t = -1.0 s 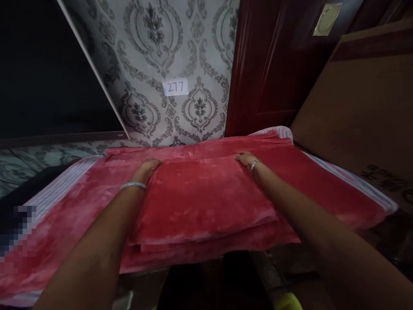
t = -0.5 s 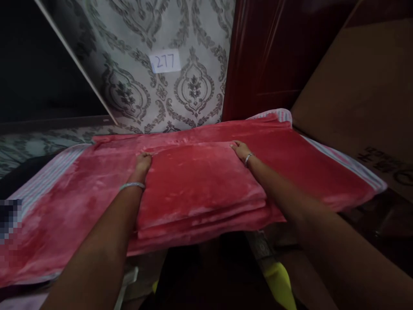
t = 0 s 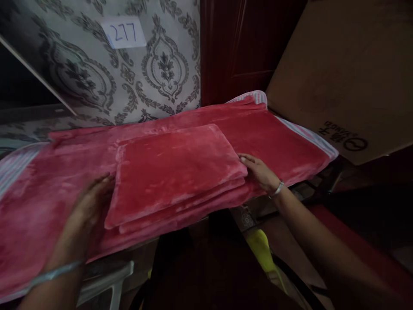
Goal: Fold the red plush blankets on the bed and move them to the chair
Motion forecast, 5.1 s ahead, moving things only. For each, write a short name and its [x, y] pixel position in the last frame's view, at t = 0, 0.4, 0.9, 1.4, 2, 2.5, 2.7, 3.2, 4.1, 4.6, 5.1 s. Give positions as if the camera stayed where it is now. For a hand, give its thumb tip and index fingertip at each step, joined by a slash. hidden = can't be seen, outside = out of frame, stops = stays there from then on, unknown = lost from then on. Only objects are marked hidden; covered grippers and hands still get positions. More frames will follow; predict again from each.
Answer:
left hand: [110, 182]/[112, 179] [161, 206]/[162, 185] [159, 208]/[161, 187] [207, 153]/[207, 137] [210, 150]/[208, 137] [155, 164]/[150, 147] [159, 189]/[153, 169] [162, 196]/[156, 175] [181, 185]/[172, 167] [179, 184]/[172, 167] [170, 182]/[171, 180]
right hand: [238, 158]/[233, 156] [239, 170]/[238, 172] [243, 181]/[241, 170] [239, 177]/[235, 172] [243, 176]/[238, 181] [242, 163]/[239, 143] [211, 172]/[210, 152] [213, 176]/[211, 159] [174, 168]/[168, 155] [174, 166]/[168, 154] [185, 189]/[176, 175]

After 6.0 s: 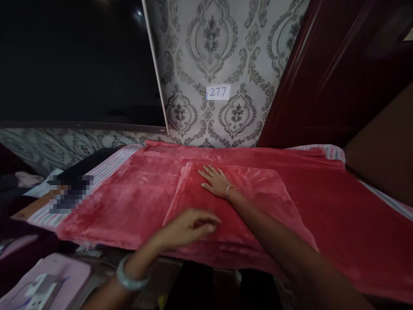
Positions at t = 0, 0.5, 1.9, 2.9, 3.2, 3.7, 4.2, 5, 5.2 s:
left hand: [214, 223]/[224, 219] [215, 182]/[218, 172] [265, 164]/[266, 167] [272, 192]/[273, 179] [258, 225]/[265, 207] [269, 284]/[280, 250] [211, 241]/[216, 217] [213, 258]/[217, 236] [203, 263]/[208, 242]
right hand: [200, 185]/[197, 171] [203, 264]/[187, 239] [270, 191]/[257, 184] [295, 240]/[273, 220] [245, 175]/[237, 164] [228, 183]/[223, 171] [223, 269]/[205, 248] [188, 190]/[184, 179] [181, 233]/[171, 214]

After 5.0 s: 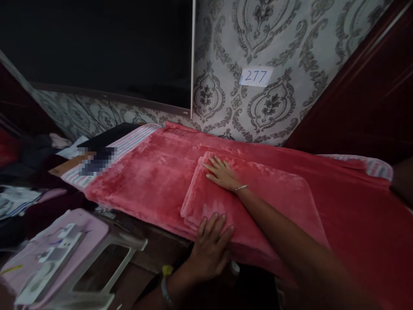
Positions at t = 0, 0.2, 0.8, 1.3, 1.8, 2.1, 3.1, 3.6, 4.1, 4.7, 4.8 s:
left hand: [224, 247]/[232, 229] [218, 251]/[229, 234] [230, 209]/[234, 190] [231, 212]/[233, 192] [230, 209]/[232, 190] [229, 208]/[232, 189] [282, 233]/[292, 215] [298, 239]/[320, 242] [241, 186]/[240, 170] [218, 212]/[221, 195] [215, 217]/[219, 199]
right hand: [204, 177]/[201, 166] [195, 218]/[186, 198] [235, 214]/[231, 192] [241, 268]/[231, 230] [273, 208]/[270, 184] [268, 223]/[262, 199] [275, 189]/[274, 174] [268, 172]/[266, 162] [245, 175]/[246, 164] [243, 200]/[239, 183] [245, 222]/[238, 200]

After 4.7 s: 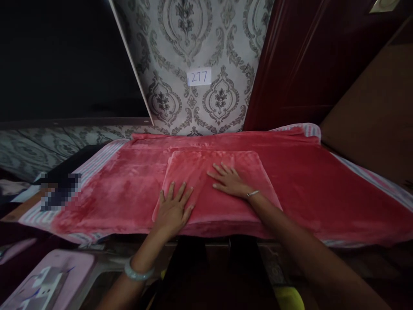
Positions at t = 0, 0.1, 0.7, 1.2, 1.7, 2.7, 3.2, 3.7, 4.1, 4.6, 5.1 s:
folded red plush blanket: [216, 184] [216, 184] [216, 184] [212, 184] [208, 174] [218, 188] [214, 173] [211, 180] stops
left hand: [192, 204]/[192, 188] [190, 209]/[191, 192] [223, 223]/[229, 203] [259, 220]/[260, 191] [243, 161]/[246, 152] [172, 168]/[171, 167] [161, 179]/[160, 173] [162, 176]/[167, 174] [171, 175]/[169, 169] [200, 169]/[200, 156] [201, 175]/[201, 162]
right hand: [212, 186]/[207, 173] [215, 204]/[207, 188] [283, 210]/[279, 197] [273, 197]/[274, 187] [262, 204]/[250, 199] [253, 192]/[251, 189] [256, 160]/[249, 159] [251, 180]/[249, 169] [255, 183]/[250, 172] [219, 167]/[215, 155] [218, 174]/[214, 163]

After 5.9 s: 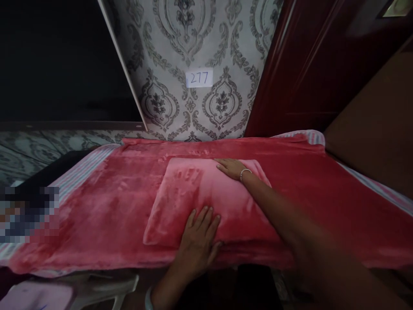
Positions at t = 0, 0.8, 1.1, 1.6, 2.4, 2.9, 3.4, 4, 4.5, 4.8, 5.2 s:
left hand: [217, 238]/[220, 216] [219, 243]/[220, 222] [195, 230]/[194, 210] [193, 231]/[194, 210] [199, 230]/[193, 208] [198, 225]/[198, 205] [251, 251]/[250, 222] [251, 248]/[253, 221] [248, 251]/[253, 222] [213, 236]/[215, 213] [227, 248]/[231, 234]
right hand: [216, 166]/[214, 160] [190, 200]/[180, 188] [180, 209]/[169, 196] [196, 164]/[194, 160] [167, 173]/[165, 166] [208, 197]/[199, 181] [233, 167]/[229, 161] [244, 160]/[243, 151] [240, 205]/[236, 187] [240, 206]/[237, 188] [210, 229]/[197, 210]

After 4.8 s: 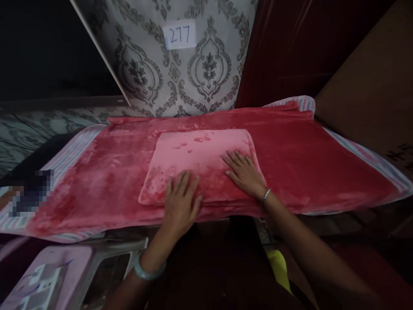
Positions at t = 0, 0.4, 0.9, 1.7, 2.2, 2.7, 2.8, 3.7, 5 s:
left hand: [198, 195]/[200, 177] [213, 205]/[215, 193] [212, 204]/[215, 192] [185, 200]/[188, 186] [186, 200]/[188, 186] [163, 198]/[163, 185] [163, 196]/[161, 183] [163, 196]/[161, 182] [235, 204]/[237, 185]
right hand: [225, 171]/[222, 157] [197, 191]/[185, 178] [202, 138]/[201, 134] [168, 179]/[158, 170] [177, 141]/[177, 135] [155, 183]/[147, 177] [156, 177]/[149, 170] [166, 155]/[161, 145] [223, 133]/[221, 130]

